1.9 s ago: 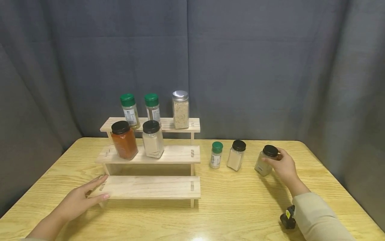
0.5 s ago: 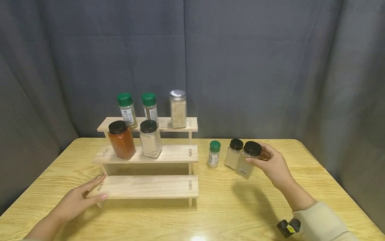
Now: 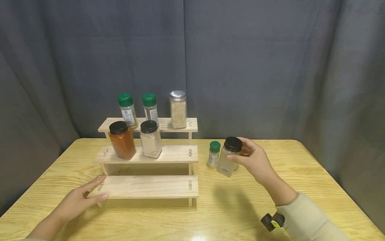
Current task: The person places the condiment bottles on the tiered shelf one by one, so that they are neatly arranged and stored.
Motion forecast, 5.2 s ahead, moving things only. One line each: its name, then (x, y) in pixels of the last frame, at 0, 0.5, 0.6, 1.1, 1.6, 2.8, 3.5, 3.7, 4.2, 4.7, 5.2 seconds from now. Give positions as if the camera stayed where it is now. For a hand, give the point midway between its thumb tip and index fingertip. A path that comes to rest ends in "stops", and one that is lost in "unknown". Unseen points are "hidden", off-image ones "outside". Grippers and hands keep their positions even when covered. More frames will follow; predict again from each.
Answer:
black-lidded jar of gray-green spice: (229, 157) (213, 150) (209, 149) (196, 143) (185, 141) (177, 140) stops
right hand: (228, 147) (213, 140) (210, 139) (197, 133) (185, 130) (177, 131) (186, 129) (194, 129) (213, 132) (232, 138) (237, 142)

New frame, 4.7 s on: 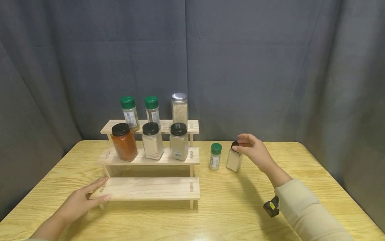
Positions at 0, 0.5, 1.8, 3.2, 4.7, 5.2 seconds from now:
black-lidded jar of cream powder: (235, 157) (235, 157) (236, 154) (239, 154) (193, 169) (168, 171)
right hand: (233, 140) (238, 144) (235, 146) (237, 143) (196, 155) (171, 157)

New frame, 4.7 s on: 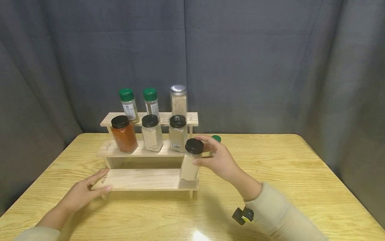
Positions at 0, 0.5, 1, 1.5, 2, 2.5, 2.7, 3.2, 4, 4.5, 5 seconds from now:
black-lidded jar of cream powder: (191, 160) (168, 163) (156, 165) (148, 167) (138, 168) stops
right hand: (195, 147) (170, 150) (159, 153) (150, 154) (141, 156) (138, 157) (139, 157) (139, 157) (147, 153) (175, 150) (195, 149)

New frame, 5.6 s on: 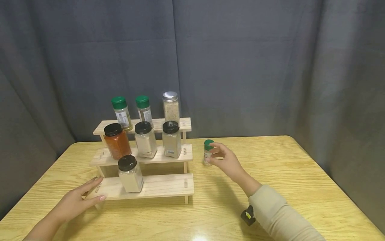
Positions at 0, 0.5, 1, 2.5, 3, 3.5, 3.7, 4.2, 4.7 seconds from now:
small green-capped spice bottle: (208, 153) (208, 153) (208, 151) (210, 150) (205, 155) (192, 165) (185, 169) (169, 173) (161, 174)
right hand: (208, 149) (212, 148) (212, 146) (211, 141) (207, 144) (195, 154) (188, 157) (173, 160) (164, 161)

